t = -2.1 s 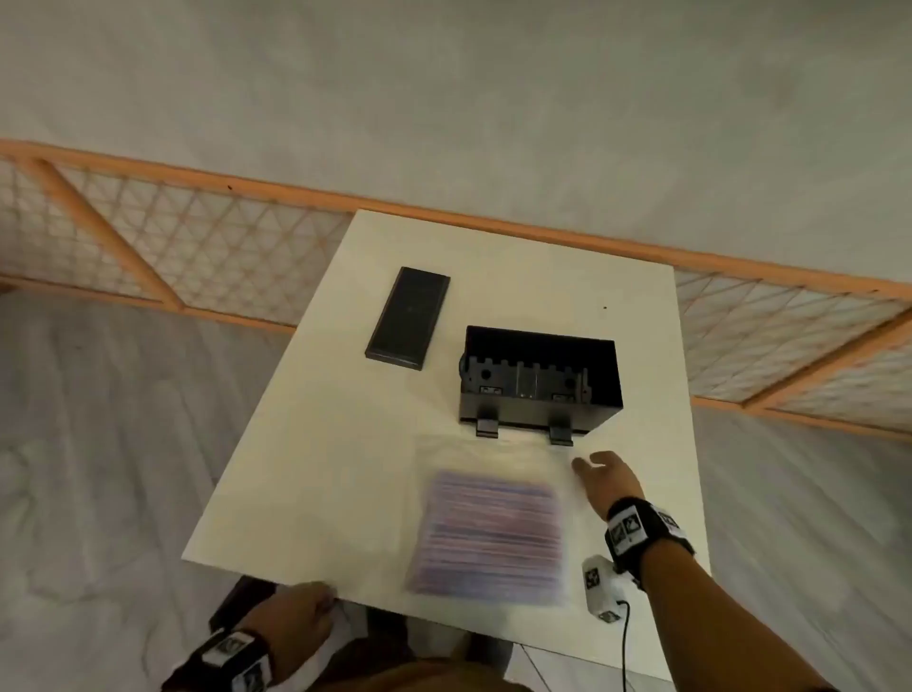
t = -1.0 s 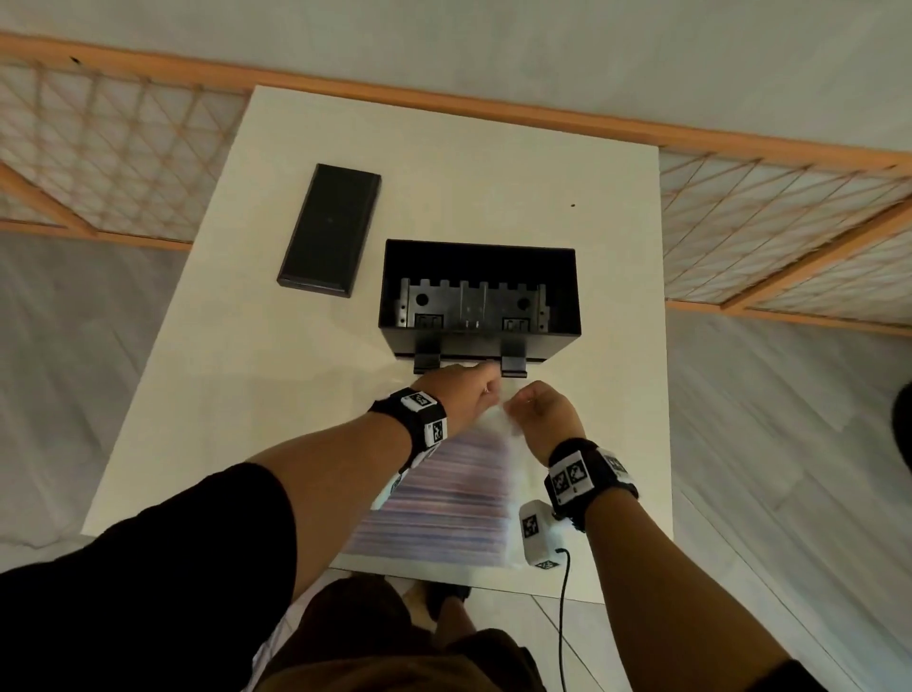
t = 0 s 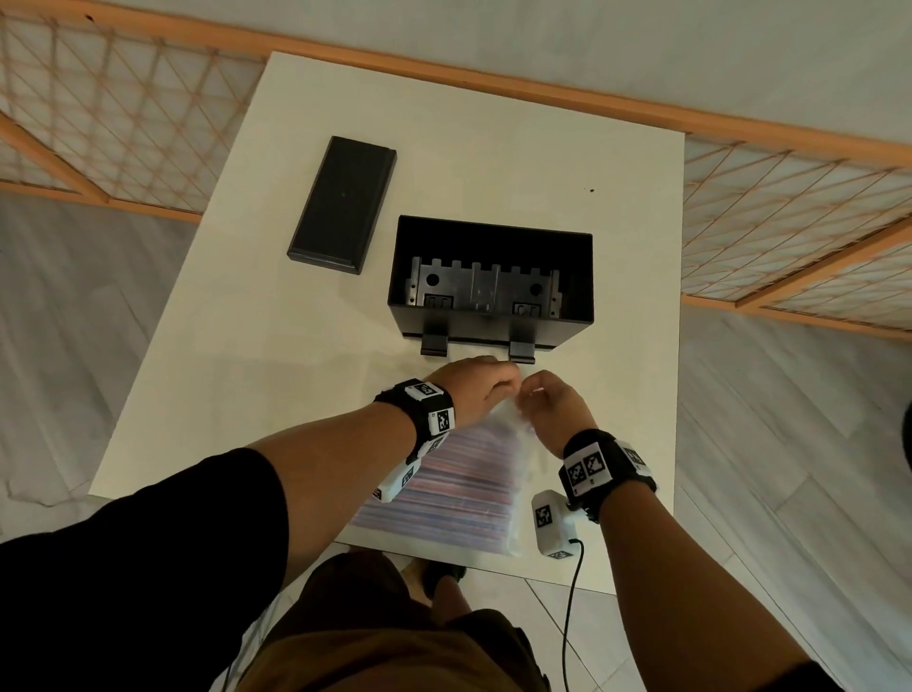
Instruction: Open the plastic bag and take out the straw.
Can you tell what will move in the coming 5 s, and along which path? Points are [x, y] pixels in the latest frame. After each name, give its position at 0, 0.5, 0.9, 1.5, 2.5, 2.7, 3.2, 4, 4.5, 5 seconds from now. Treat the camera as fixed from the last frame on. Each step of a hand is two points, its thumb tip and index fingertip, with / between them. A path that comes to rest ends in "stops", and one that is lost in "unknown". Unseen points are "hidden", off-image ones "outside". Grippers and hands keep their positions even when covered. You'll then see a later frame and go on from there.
clear plastic bag: [450, 464] [446, 457] [446, 461] [451, 455] [442, 395] [438, 397] [435, 428] [437, 433] [428, 435] [444, 445]
bundle of pink and blue straws: [445, 487] [442, 483] [443, 485] [445, 471] [436, 411] [438, 414] [438, 434] [445, 438] [434, 437] [455, 444]
left hand: [509, 386]/[511, 392] [487, 375]/[483, 376] [484, 393]/[490, 376] [457, 365]/[419, 375] [327, 334]/[325, 322] [326, 358]/[324, 346] [366, 435]/[354, 432] [408, 442]/[416, 426] [402, 482]/[412, 392] [407, 482]/[423, 425]
right hand: [524, 394]/[522, 397] [538, 390]/[544, 393] [531, 382]/[536, 390] [551, 392]/[558, 392] [564, 405]/[558, 408] [548, 418]/[542, 411] [506, 415]/[478, 414] [482, 418]/[461, 425] [471, 433]/[468, 415] [477, 474]/[472, 463]

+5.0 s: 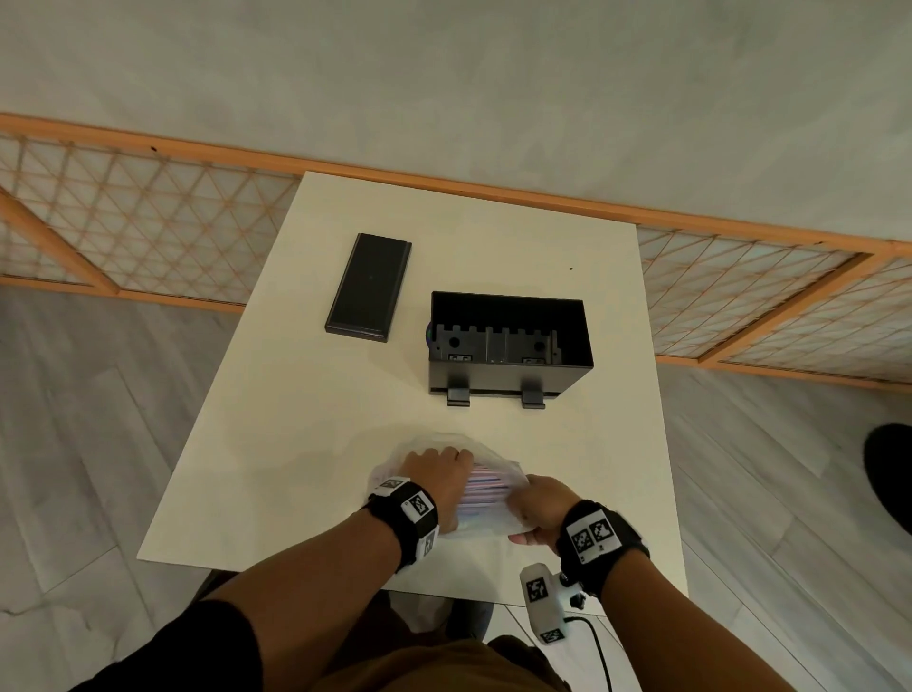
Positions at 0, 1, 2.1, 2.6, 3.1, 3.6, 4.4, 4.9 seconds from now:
clear plastic bag: [473, 488] [479, 451] [529, 367] [526, 351] [521, 335] [522, 329] [519, 333] [510, 328]
bundle of pink and blue straws: [483, 487] [479, 448] [529, 388] [529, 358] [526, 337] [525, 332] [525, 331] [510, 326]
left hand: [448, 519]/[458, 467] [466, 515]/[465, 398] [527, 354]/[521, 321] [486, 264]/[497, 265] [473, 291]/[480, 305] [471, 272]/[481, 282] [493, 308]/[489, 325] [462, 308]/[457, 310]
right hand: [510, 507]/[502, 499] [525, 464]/[507, 451] [497, 410]/[480, 373] [509, 392]/[535, 308] [554, 381]/[531, 305] [557, 371]/[525, 291] [565, 353]/[549, 309] [533, 328]/[511, 301]

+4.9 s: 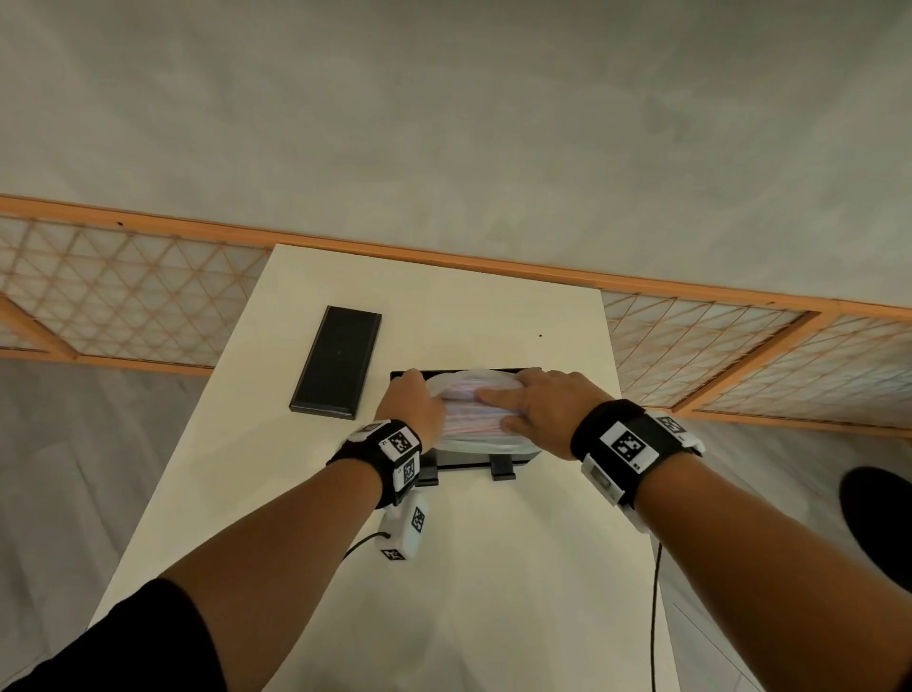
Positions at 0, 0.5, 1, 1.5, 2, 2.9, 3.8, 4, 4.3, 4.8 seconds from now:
clear plastic bag: [477, 414] [477, 415] [500, 413] [500, 415] [481, 420] [482, 415] [487, 404] [483, 408] [480, 413] [491, 408]
bundle of pink and blue straws: [477, 412] [475, 414] [502, 411] [501, 407] [482, 409] [478, 411] [481, 410] [477, 413] [484, 419] [484, 419]
left hand: [428, 393]/[423, 394] [445, 405]/[427, 409] [435, 405]/[418, 409] [442, 418]/[419, 421] [428, 443]/[401, 429] [423, 438]/[430, 384] [420, 411]/[410, 400] [401, 404]/[410, 410] [417, 402]/[423, 400] [438, 416]/[432, 424]
right hand: [499, 418]/[476, 388] [492, 397]/[466, 383] [570, 368]/[600, 326] [529, 391]/[537, 378] [507, 390]/[514, 384] [504, 398]/[515, 383] [531, 360]/[531, 365] [527, 362]/[531, 365] [524, 370]/[529, 375] [542, 363]/[548, 370]

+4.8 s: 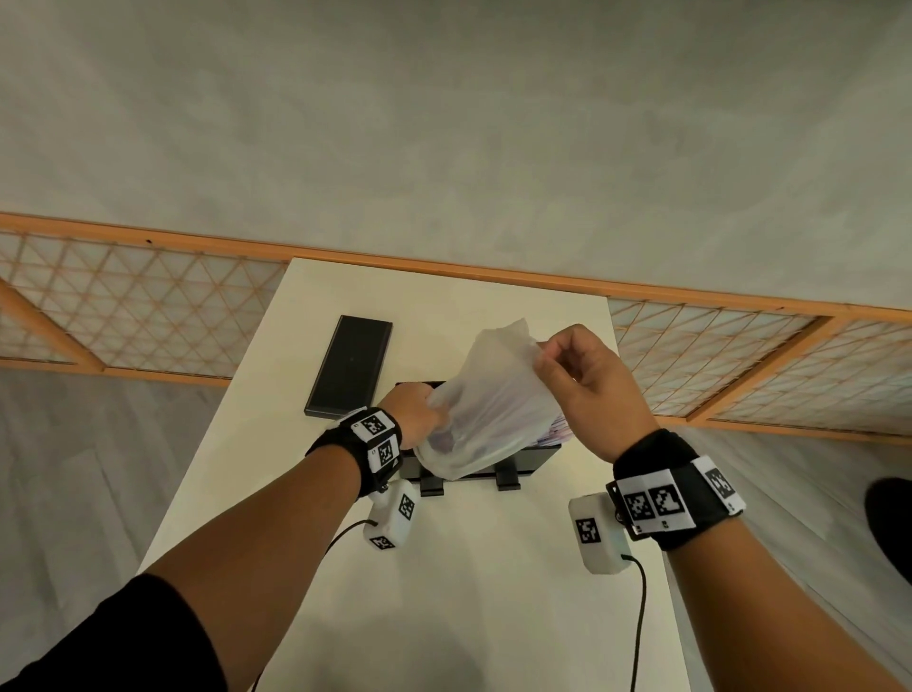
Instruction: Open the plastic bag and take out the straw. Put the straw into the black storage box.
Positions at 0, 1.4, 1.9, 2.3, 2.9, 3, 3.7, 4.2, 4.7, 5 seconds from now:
clear plastic bag: [492, 401] [350, 349] [325, 510] [311, 470] [300, 463] stops
bundle of pink and blue straws: [494, 421] [494, 421] [494, 421] [482, 414] [472, 437] [471, 441] [483, 480] [483, 480] [472, 496] [490, 494]
black storage box: [477, 435] [477, 435] [477, 435] [474, 436] [469, 459] [468, 465] [469, 509] [463, 520] stops
left hand: [446, 416]/[440, 424] [306, 362]/[319, 362] [268, 524]/[258, 511] [251, 461]/[239, 468] [334, 480]/[337, 456] [381, 495]/[391, 481] [390, 550]/[417, 551] [385, 524]/[396, 514] [456, 544]/[434, 556] [472, 547]/[472, 544]
right hand: [542, 361]/[548, 367] [573, 332]/[577, 339] [456, 480]/[452, 446] [454, 473]/[456, 455] [460, 486]/[443, 486] [458, 494]/[445, 492] [431, 514]/[439, 523] [426, 528]/[429, 521] [515, 532]/[531, 546] [551, 532]/[573, 522]

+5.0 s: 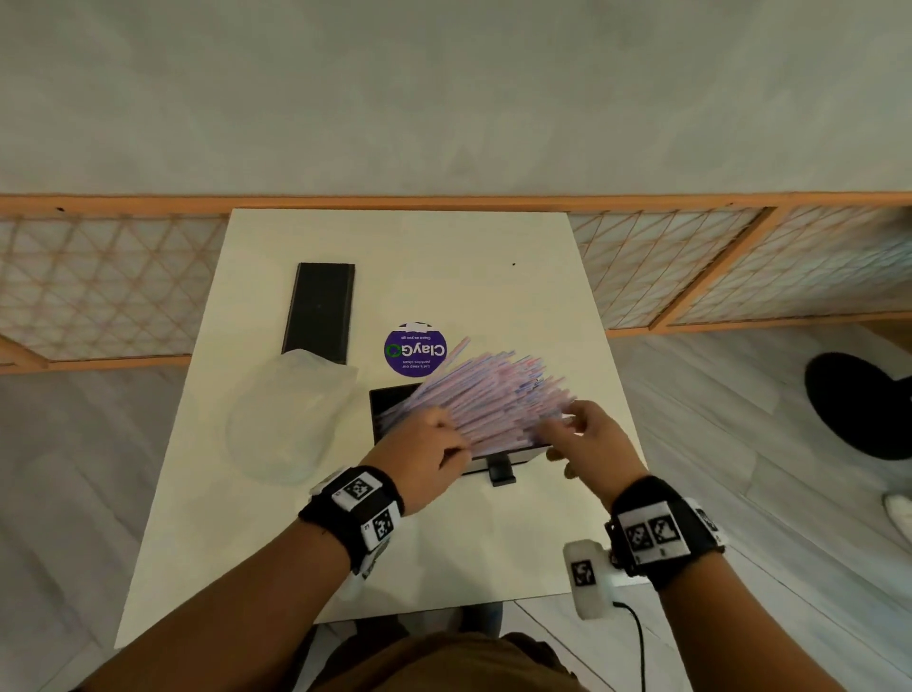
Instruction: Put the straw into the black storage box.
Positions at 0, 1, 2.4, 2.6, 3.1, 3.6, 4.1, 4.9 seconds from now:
left hand: [470, 454]/[469, 452] [488, 444]/[493, 422] [481, 448]/[464, 438] [469, 454]/[472, 440] [475, 455]/[451, 449] [467, 460]/[451, 461] [466, 462]/[452, 454] [446, 469]/[435, 473]
right hand: [541, 428]/[559, 417] [528, 437]/[520, 434] [515, 439]/[511, 448] [497, 459]/[501, 464] [493, 472]/[501, 463] [499, 466]/[503, 453] [502, 456]/[496, 451] [491, 476]/[482, 460]

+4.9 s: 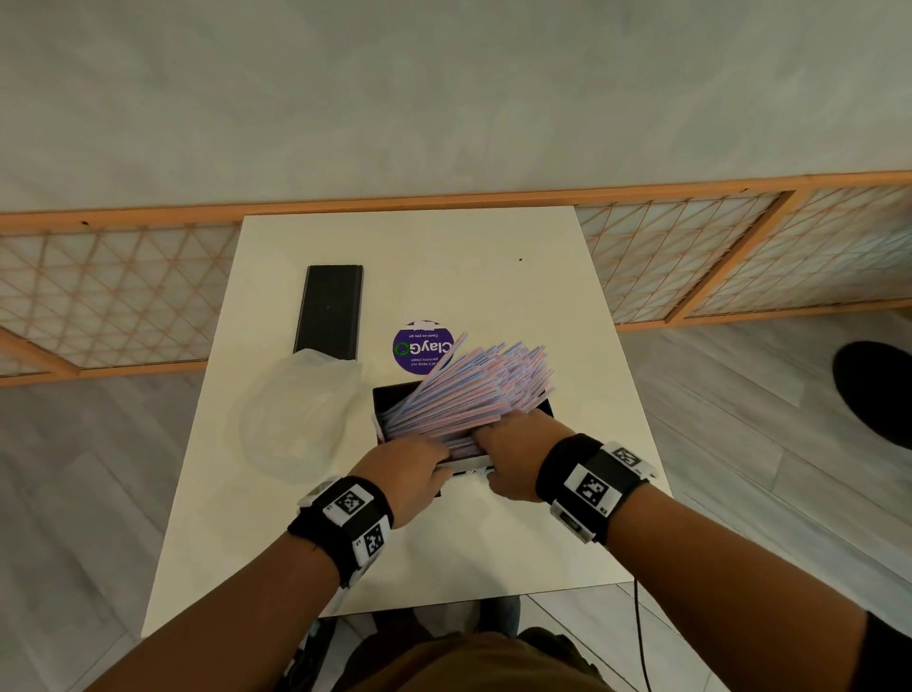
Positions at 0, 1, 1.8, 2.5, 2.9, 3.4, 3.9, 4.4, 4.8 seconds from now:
left hand: [452, 463]/[441, 468] [451, 461]/[459, 447] [498, 456]/[503, 402] [490, 454]/[497, 387] [497, 456]/[482, 404] [507, 461]/[482, 418] [436, 442]/[407, 401] [451, 449]/[413, 390] [464, 446]/[453, 418]
right hand: [496, 469]/[487, 454] [475, 470]/[473, 456] [533, 392]/[552, 392] [512, 389]/[525, 386] [603, 345]/[613, 339] [623, 356]/[636, 351] [530, 394]/[542, 389] [528, 397]/[539, 391] [518, 400]/[529, 397]

